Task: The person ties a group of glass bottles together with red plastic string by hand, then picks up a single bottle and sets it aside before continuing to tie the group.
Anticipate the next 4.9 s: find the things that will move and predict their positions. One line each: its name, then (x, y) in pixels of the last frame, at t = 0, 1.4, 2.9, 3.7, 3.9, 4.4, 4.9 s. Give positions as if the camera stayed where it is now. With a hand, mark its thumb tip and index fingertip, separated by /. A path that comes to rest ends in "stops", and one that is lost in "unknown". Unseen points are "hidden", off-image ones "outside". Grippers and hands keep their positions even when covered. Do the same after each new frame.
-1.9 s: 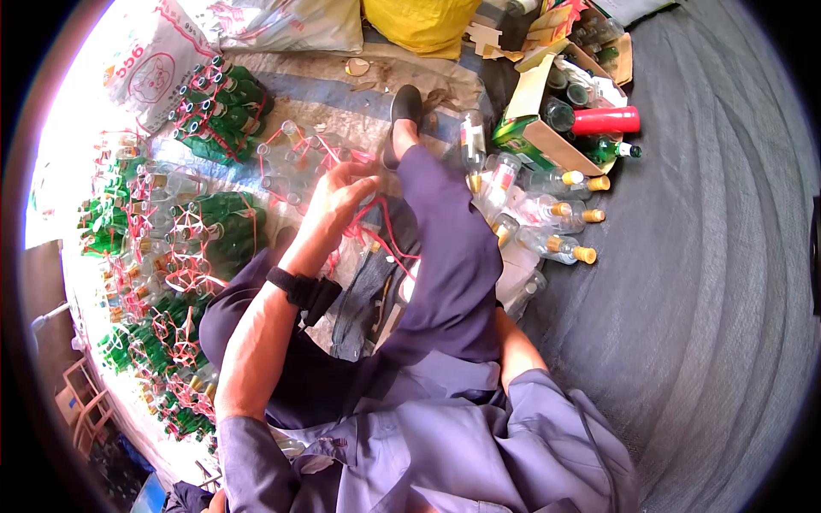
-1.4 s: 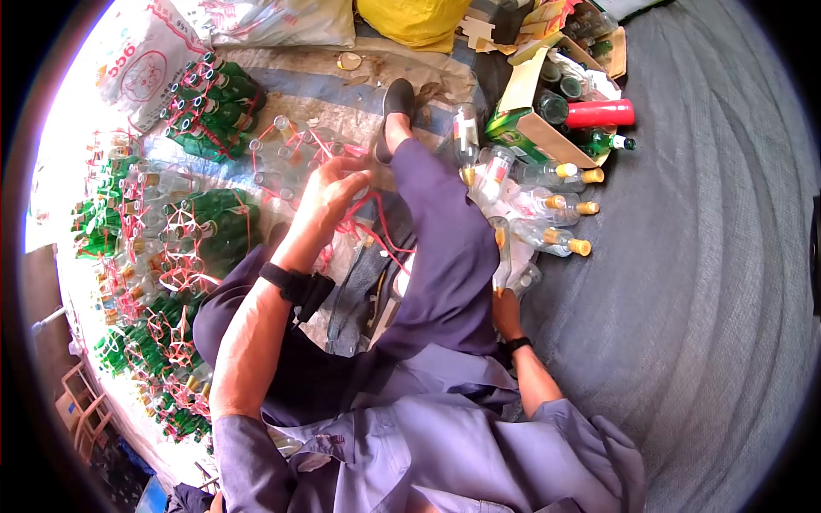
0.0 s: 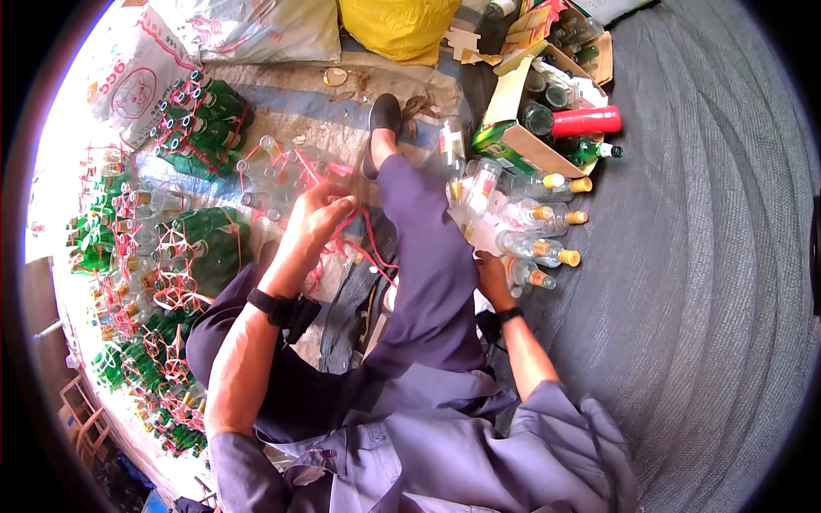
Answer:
clear glass bottle with label and gold cap: (452, 150) (452, 150) (452, 150) (453, 148) (452, 145) (461, 147) (480, 175)
clear glass bottle with red and white label: (482, 189) (490, 220) (491, 204) (491, 204) (491, 204) (491, 204) hidden
right hand: (465, 258)/(475, 250) (521, 215)/(527, 219) (476, 228)/(481, 216) (445, 196)/(446, 192) (452, 192)/(452, 187) (479, 161)/(487, 152) (510, 170)/(515, 171)

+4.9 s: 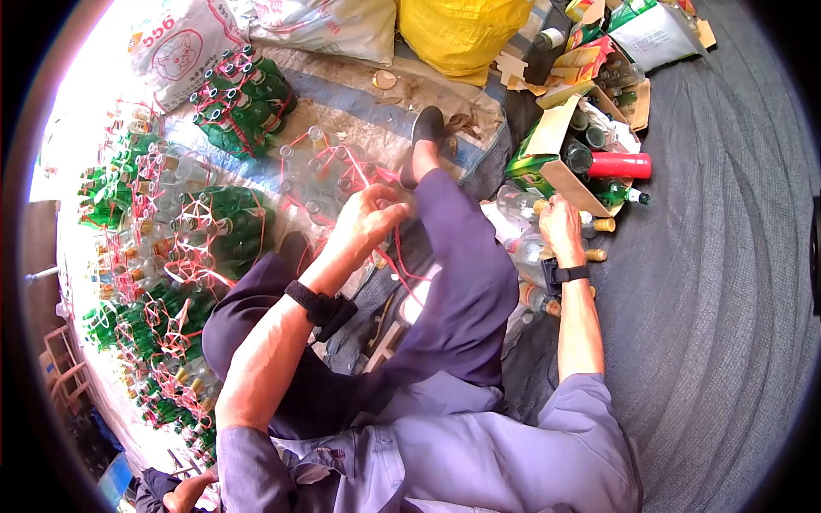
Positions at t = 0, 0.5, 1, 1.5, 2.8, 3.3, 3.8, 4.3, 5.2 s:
red plastic string: (396, 241) (397, 242) (396, 242) (390, 259) (393, 231) (380, 237) (376, 245) (381, 247) (370, 225)
clear glass bottle with label and gold cap: (518, 203) (526, 223) (527, 224) (527, 226) (535, 222) stops
left hand: (403, 207)/(399, 199) (404, 205)/(398, 200) (404, 202)/(399, 199) (400, 208)/(395, 204) (399, 263)/(392, 264) (360, 220)/(357, 239) (352, 214)/(353, 229) (330, 217)/(332, 227) (291, 169)/(285, 183)
right hand: (548, 202)/(551, 204) (555, 218)/(560, 220) (556, 216)/(563, 220) (558, 221)/(574, 209) (378, 156)/(379, 170) (358, 169)/(361, 182) (376, 175)/(379, 189) (392, 176)/(395, 190) (385, 264)/(398, 262)

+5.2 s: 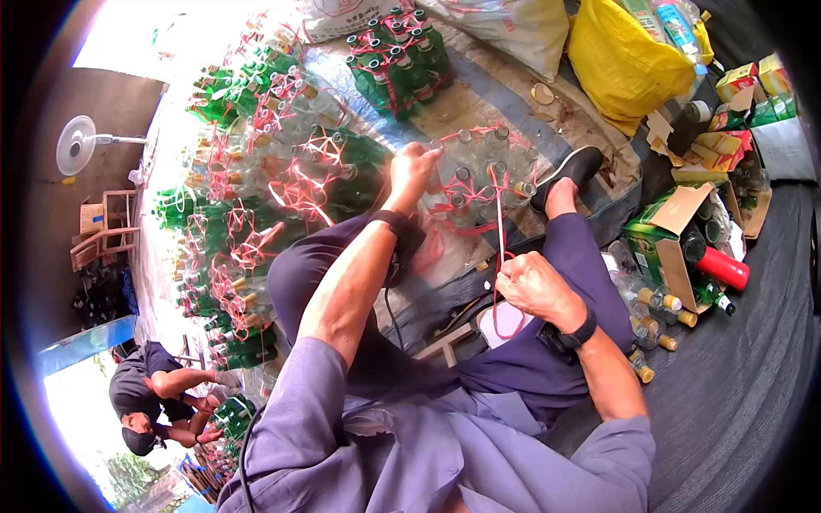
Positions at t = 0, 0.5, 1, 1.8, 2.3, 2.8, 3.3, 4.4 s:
red plastic string: (500, 233) (500, 237) (497, 275) (516, 257) (502, 242) (500, 255) (497, 245) (503, 240)
left hand: (440, 147)/(428, 157) (456, 178)/(451, 176) (508, 236)/(508, 226) (500, 258)/(503, 255) (491, 200)/(508, 176) (489, 201)/(506, 179) (488, 200)/(506, 178) (516, 190)/(527, 153)
right hand: (504, 277)/(515, 280) (507, 280)/(510, 278) (519, 264)/(519, 266) (509, 195)/(509, 203) (511, 197)/(508, 204) (518, 209)/(517, 211) (536, 175)/(542, 177) (535, 184)/(537, 188)

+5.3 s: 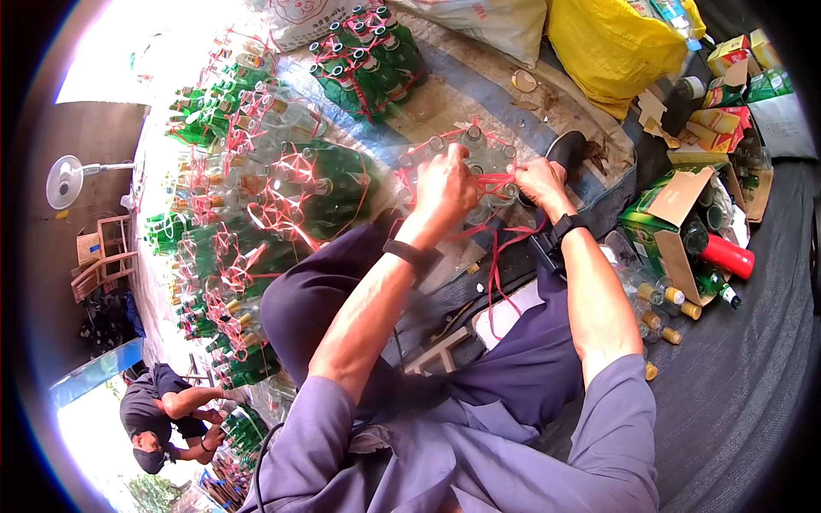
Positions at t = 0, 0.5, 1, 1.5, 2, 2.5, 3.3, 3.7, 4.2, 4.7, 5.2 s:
bundle of clear glass bottles: (467, 173) (472, 173) (466, 173) (450, 187) (453, 198) (457, 203) (437, 228) stops
red plastic string: (498, 235) (499, 234) (500, 245) (490, 243) (481, 263) (477, 277) (474, 284) (479, 297) stops
left hand: (467, 175)/(464, 155) (458, 157)/(459, 153) (460, 171)/(460, 161) (440, 212)/(408, 178) (430, 217)/(394, 185) (427, 202)/(398, 169) (185, 375)/(192, 337) (304, 434)/(312, 421) (376, 457)/(384, 437) (338, 420)/(338, 399) (365, 362)/(369, 345)
right hand: (505, 164)/(514, 172) (514, 167)/(520, 175) (522, 177)/(530, 184) (523, 191)/(529, 193) (503, 229)/(512, 230) (490, 249)/(500, 254) (499, 249)/(507, 251) (495, 249)/(505, 248) (503, 238)/(515, 236) (502, 243)/(512, 239) (500, 244)/(512, 245)

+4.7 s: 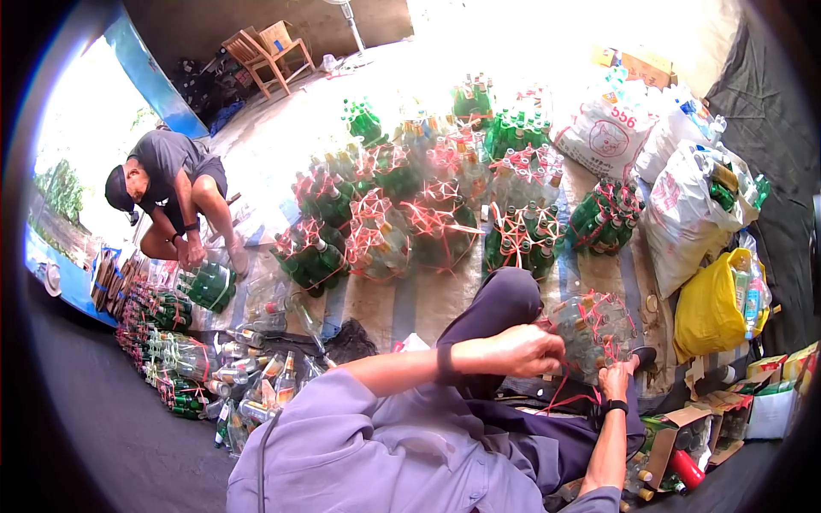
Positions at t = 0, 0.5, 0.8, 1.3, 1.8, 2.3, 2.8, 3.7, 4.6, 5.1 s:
left hand: (554, 365)/(556, 355) (570, 351)/(568, 346) (572, 347)/(571, 341) (589, 357)/(587, 351) (591, 334)/(589, 327) stops

